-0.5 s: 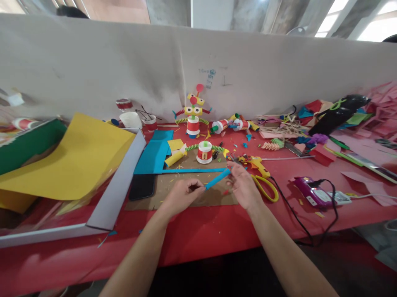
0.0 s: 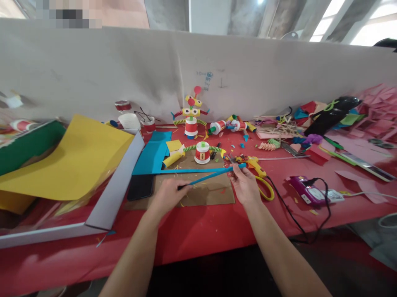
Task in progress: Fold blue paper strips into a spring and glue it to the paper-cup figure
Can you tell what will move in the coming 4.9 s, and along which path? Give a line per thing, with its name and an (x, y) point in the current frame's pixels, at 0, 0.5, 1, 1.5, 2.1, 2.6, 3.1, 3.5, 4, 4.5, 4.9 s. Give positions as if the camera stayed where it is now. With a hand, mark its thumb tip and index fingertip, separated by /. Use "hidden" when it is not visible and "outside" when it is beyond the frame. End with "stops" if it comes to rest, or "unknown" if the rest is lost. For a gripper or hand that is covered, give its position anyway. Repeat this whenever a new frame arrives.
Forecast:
blue paper strip: (208, 177) (194, 186) (194, 191) (196, 193) (196, 194) (198, 190) (198, 192) (198, 190) (215, 158) (227, 155) (215, 152)
yellow hot glue gun: (254, 165) (252, 164) (252, 166) (230, 190) (219, 194) (231, 180) (219, 190) (250, 166) (252, 156) stops
long translucent glue stick: (285, 158) (287, 160) (315, 160) (315, 199) (304, 199) (316, 197) (307, 191) (315, 162) (288, 158) stops
left hand: (191, 186)/(194, 186) (185, 196)/(186, 189) (185, 203)/(186, 194) (184, 203)/(188, 202) (186, 204)/(189, 202) (185, 204)/(189, 202) (185, 204)/(189, 202) (187, 204)/(189, 202) (186, 178)/(190, 183) (194, 162)/(198, 167) (180, 158)/(184, 163)
right hand: (235, 165)/(233, 165) (255, 170)/(256, 170) (245, 177)/(251, 167) (229, 199)/(228, 194) (220, 202)/(220, 195) (230, 188)/(233, 183) (220, 198)/(221, 189) (248, 168)/(246, 170) (237, 156)/(238, 154) (202, 160)/(201, 160) (223, 146)/(225, 150)

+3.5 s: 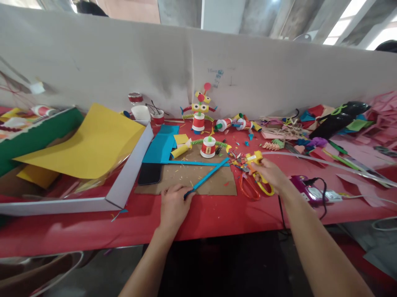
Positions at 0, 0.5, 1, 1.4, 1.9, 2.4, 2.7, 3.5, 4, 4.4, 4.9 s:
blue paper strip: (202, 180) (222, 150) (233, 149) (222, 145) (198, 140) (208, 138) (206, 133) (193, 142) (195, 157) (189, 155) (256, 96)
yellow hot glue gun: (253, 161) (256, 150) stops
long translucent glue stick: (316, 161) (291, 156) stops
left hand: (192, 191)/(194, 190) (194, 166)/(197, 171) (201, 153)/(204, 158) (189, 148)/(192, 153) (194, 146)/(192, 146) (168, 136)/(166, 140) (194, 148)/(192, 141) (160, 133)/(159, 134) (182, 140)/(179, 139) (180, 140)/(176, 140) (195, 163)/(198, 164)
right hand: (251, 163)/(249, 165) (242, 151)/(243, 149) (209, 151)/(208, 152) (230, 140)/(231, 143) (230, 140)/(231, 141) (236, 137)/(239, 139) (236, 137)/(238, 139) (225, 144)/(226, 144) (214, 171)/(207, 165) (205, 167)/(208, 175) (236, 137)/(237, 136)

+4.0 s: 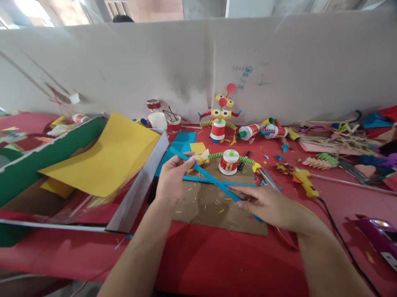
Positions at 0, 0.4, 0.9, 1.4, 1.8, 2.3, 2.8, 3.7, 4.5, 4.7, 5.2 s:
blue paper strip: (214, 181) (207, 177) (319, 100) (195, 172) (230, 134) (235, 128) (265, 140) (268, 137) (215, 147) (210, 177) (208, 178)
blue paper strip: (218, 182) (218, 182) (219, 182) (202, 168) (211, 153) (179, 161) (182, 160) (184, 158) (128, 163) (117, 169) (172, 166)
long translucent glue stick: (352, 184) (352, 184) (352, 184) (352, 184) (352, 184) (352, 184) (352, 184) (352, 184) (352, 184) (352, 184) (374, 187)
left hand: (198, 159)/(195, 155) (196, 158)/(192, 155) (213, 182)/(216, 182) (201, 169)/(209, 169) (234, 180)/(240, 183) (227, 175)/(228, 174) (227, 174)/(227, 176) (232, 182)/(229, 179) (204, 160)/(202, 161) (190, 154)/(186, 155) (232, 181)/(230, 178)
right hand: (239, 205)/(230, 193) (227, 195)/(230, 207) (274, 158)/(276, 157) (235, 190)/(232, 193) (228, 183)/(225, 188) (231, 181)/(232, 192) (250, 168)/(236, 170) (241, 171)/(237, 172) (231, 191)/(224, 186) (224, 198)/(218, 190) (306, 181)/(308, 178)

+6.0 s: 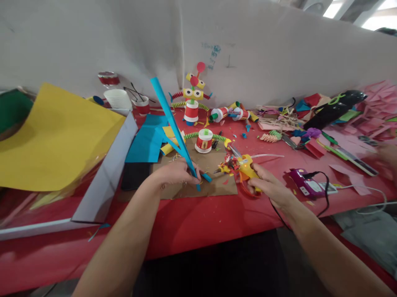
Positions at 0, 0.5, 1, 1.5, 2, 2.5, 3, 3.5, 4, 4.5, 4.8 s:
blue paper strip: (176, 134) (185, 137) (188, 137) (188, 137) (188, 137) (190, 136) (190, 138) (150, 120) (119, 149) (150, 143) (149, 143)
yellow hot glue gun: (246, 167) (234, 170) (230, 171) (231, 171) (229, 169) (231, 168) (234, 167) (252, 147) (239, 151) (238, 159) (234, 158)
long translucent glue stick: (268, 156) (294, 147) (299, 144) (294, 136) (294, 134) (296, 142) (286, 141) (304, 146) (324, 185) (343, 174) (382, 212)
left hand: (199, 182)/(202, 181) (194, 183)/(197, 181) (195, 183)/(197, 183) (195, 183)/(197, 183) (195, 182)/(198, 183) (194, 183)/(196, 183) (195, 183)/(196, 182) (207, 165)/(206, 166) (226, 168)/(225, 173) (230, 172)/(223, 176) (229, 171)/(223, 177)
right hand: (245, 179)/(245, 175) (234, 179)/(234, 171) (234, 180)/(235, 174) (235, 180)/(236, 173) (234, 179)/(234, 170) (235, 178)/(237, 171) (236, 177)/(236, 168) (248, 153)/(247, 149) (227, 163)/(229, 149) (258, 162)/(258, 158) (260, 156)/(256, 161)

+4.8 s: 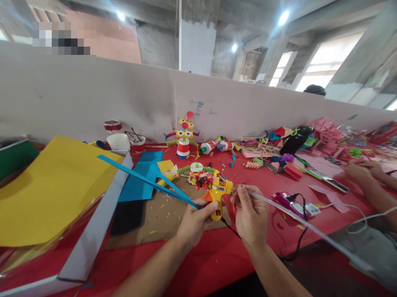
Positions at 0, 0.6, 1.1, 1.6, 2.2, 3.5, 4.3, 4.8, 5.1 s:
blue paper strip: (151, 183) (150, 185) (151, 187) (154, 154) (230, 173) (227, 172) (184, 140) (164, 132) (115, 137)
yellow hot glue gun: (218, 193) (217, 192) (216, 192) (246, 186) (231, 207) (227, 206) (239, 194) (243, 194) (243, 190)
long translucent glue stick: (304, 223) (307, 204) (295, 220) (314, 218) (295, 201) (285, 189) (285, 195) (279, 196) (277, 194)
left hand: (219, 203)/(215, 209) (217, 203)/(211, 209) (215, 203)/(211, 207) (197, 186)/(200, 194) (201, 208)/(201, 207) (200, 209)/(201, 207) (192, 187)/(192, 189) (188, 182)/(187, 183) (180, 178)/(181, 177)
right hand: (241, 187)/(240, 191) (237, 186)/(235, 188) (225, 192)/(227, 177) (236, 191)/(234, 198) (228, 215)/(234, 222) (225, 211)/(233, 216) (246, 200)/(238, 196) (243, 202)/(242, 199) (241, 200)/(241, 197)

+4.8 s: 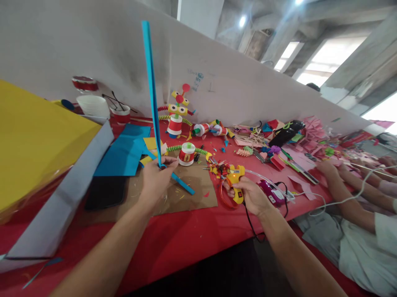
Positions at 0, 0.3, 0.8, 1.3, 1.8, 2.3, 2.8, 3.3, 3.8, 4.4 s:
blue paper strip: (153, 97) (79, 86) (160, 133) (165, 147) (154, 145) (148, 146) (148, 150) (150, 153) (148, 153) (143, 150)
yellow hot glue gun: (234, 177) (235, 174) (218, 172) (213, 176) (213, 176) (217, 179) (219, 183) (218, 183) (218, 184) (223, 186)
long translucent glue stick: (270, 181) (269, 180) (274, 216) (260, 204) (247, 193) (297, 215) (326, 226) (323, 224) (275, 207) (268, 200)
left hand: (178, 161)/(177, 162) (170, 155)/(170, 155) (212, 181)/(205, 176) (213, 186)/(209, 191) (214, 188)/(205, 190) (215, 190)/(208, 190) (219, 195)/(209, 194) (217, 197)/(208, 197) (217, 199)/(202, 193) (218, 199)/(203, 191)
right hand: (233, 186)/(232, 183) (232, 184)/(232, 180) (215, 174)/(211, 172) (209, 176)/(208, 166) (236, 193)/(240, 180) (242, 183)/(236, 186) (252, 192)/(244, 194) (250, 191)/(241, 193) (246, 199)/(239, 190) (249, 196)/(243, 192)

